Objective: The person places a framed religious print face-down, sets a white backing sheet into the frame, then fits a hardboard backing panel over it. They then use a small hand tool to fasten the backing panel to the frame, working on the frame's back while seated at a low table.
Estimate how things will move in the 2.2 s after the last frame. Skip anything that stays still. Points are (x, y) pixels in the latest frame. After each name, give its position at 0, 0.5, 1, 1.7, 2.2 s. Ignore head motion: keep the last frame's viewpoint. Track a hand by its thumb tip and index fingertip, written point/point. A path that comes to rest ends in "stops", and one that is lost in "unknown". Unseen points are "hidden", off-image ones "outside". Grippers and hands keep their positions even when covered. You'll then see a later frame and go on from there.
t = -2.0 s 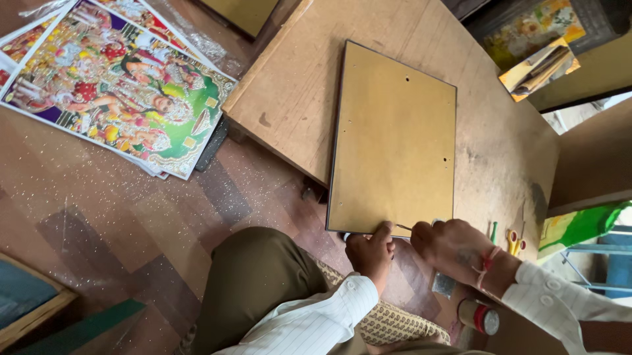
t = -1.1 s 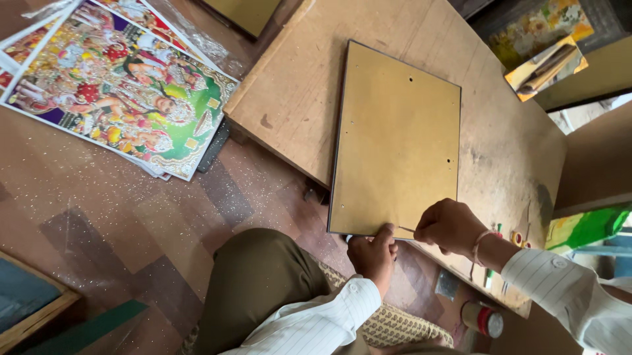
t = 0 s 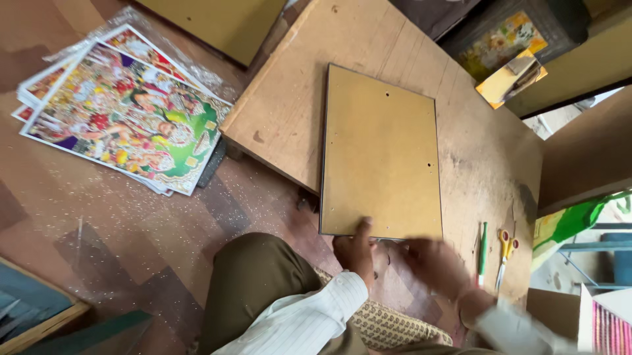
magenta framed deity picture with hardboard back: (381, 156) (368, 156) (365, 162) (488, 275) (478, 331)
left hand: (369, 221)/(366, 225) (311, 189)/(307, 192) (310, 187)/(309, 181) outside/(451, 322) (424, 297)/(419, 270)
right hand: (401, 253)/(396, 247) (342, 291)/(345, 280) (415, 247)/(403, 239) (423, 263)/(404, 249) (469, 304)/(446, 282)

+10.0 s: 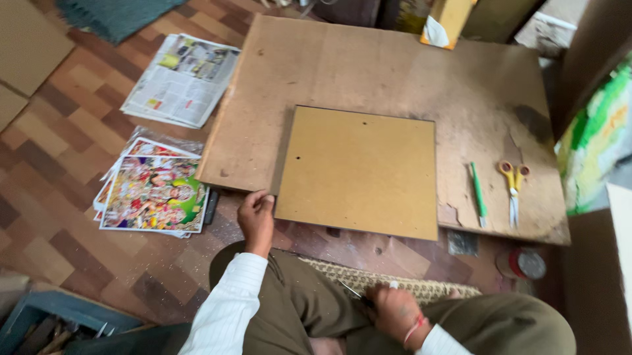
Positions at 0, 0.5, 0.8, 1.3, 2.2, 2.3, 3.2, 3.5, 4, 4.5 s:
tan hardboard backing panel: (359, 171) (369, 170) (371, 167) (375, 170) (344, 139) (320, 105) (276, 71) stops
black-handled screwdriver: (359, 296) (355, 214) (323, 164) (324, 164) (414, 219) (388, 256) hidden hidden hidden hidden
clear glass pane: hidden (146, 334) (146, 334) (146, 334) (146, 334) (146, 334) (146, 334) (146, 334) outside outside
left hand: (271, 196)/(267, 191) (290, 166)/(289, 158) (292, 172)/(295, 164) (295, 173)/(298, 166) (268, 154)/(264, 145) (246, 133)/(241, 126) (211, 133)/(204, 121) (242, 265)/(234, 255) outside/(75, 346) (98, 328)/(79, 319)
right hand: (371, 304)/(368, 295) (370, 226)/(368, 218) (328, 165)/(331, 164) (336, 165)/(334, 165) (409, 225)/(405, 222) (403, 243)/(399, 241) unknown

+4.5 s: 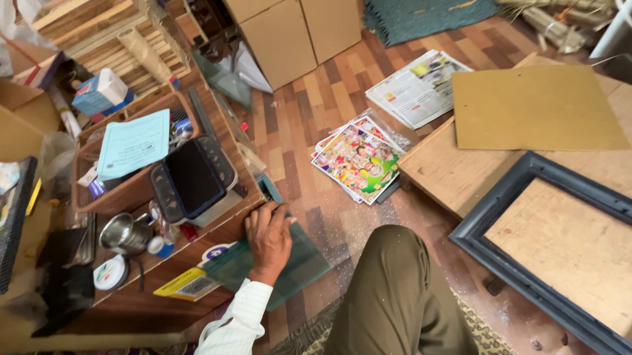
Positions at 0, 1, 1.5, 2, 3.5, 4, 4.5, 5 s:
black-backed picture frame: (563, 247) (563, 247) (563, 247) (584, 243) (594, 255) (595, 243) stops
clear glass pane: (272, 261) (483, 228) (554, 263) (558, 270) (581, 271) (560, 260) (554, 257) (554, 256)
left hand: (290, 218)/(286, 205) (438, 138)/(432, 132) (489, 201)/(490, 185) (490, 230)/(498, 212) (482, 260)/(499, 221) (477, 254)/(490, 224) stops
right hand: (523, 322)/(536, 315) outside/(617, 294) outside outside (590, 344)/outside (581, 332)/outside (582, 335)/outside (578, 328)/outside

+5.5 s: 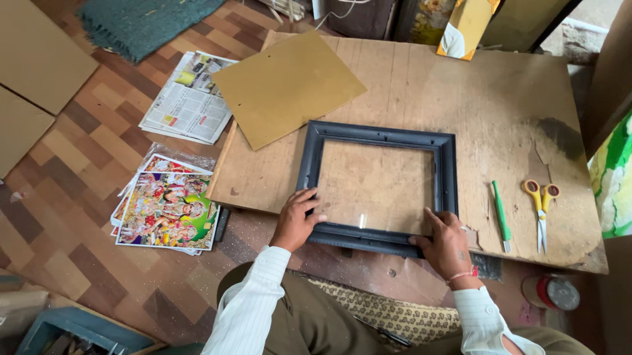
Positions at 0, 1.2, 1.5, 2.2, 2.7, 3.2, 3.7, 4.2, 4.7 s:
black-backed picture frame: (377, 186) (371, 188) (371, 188) (373, 190) (373, 192) (366, 194) (342, 179) (366, 188) (377, 187)
clear glass pane: (375, 186) (373, 186) (372, 186) (373, 186) (366, 184) (372, 188) (378, 186) (369, 206) (369, 206)
left hand: (321, 216)/(318, 200) (315, 207)/(308, 192) (316, 205)/(308, 192) (315, 206)/(307, 198) (320, 210)/(308, 211) (312, 207)/(303, 207) (307, 196)/(299, 197) (289, 192)/(281, 187) (249, 215)/(234, 208)
right hand: (413, 239)/(427, 209) (408, 238)/(424, 212) (407, 236)/(426, 212) (336, 230)/(355, 202) (378, 176)/(415, 143) (303, 226)/(326, 181) (373, 184)/(414, 159) (459, 257)/(463, 230) (448, 246)/(456, 235)

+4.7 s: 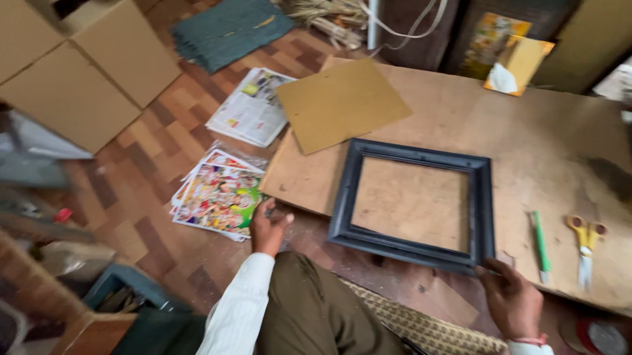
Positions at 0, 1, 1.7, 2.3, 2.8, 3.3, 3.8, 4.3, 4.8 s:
green deity print with white back: (219, 198) (222, 198) (234, 170) (305, 135) (417, 174) (410, 203) stops
left hand: (290, 213)/(277, 205) (245, 228)/(244, 226) (209, 152)/(201, 144) (307, 119)/(303, 121) (345, 173)/(343, 176) (347, 216)/(341, 203) (349, 220)/(352, 200) stops
right hand: (481, 272)/(491, 263) (494, 268)/(499, 267) (288, 215)/(297, 213) (332, 209)/(321, 212) (465, 211)/(474, 196) (465, 219)/(477, 207) (470, 240)/(496, 229) stops

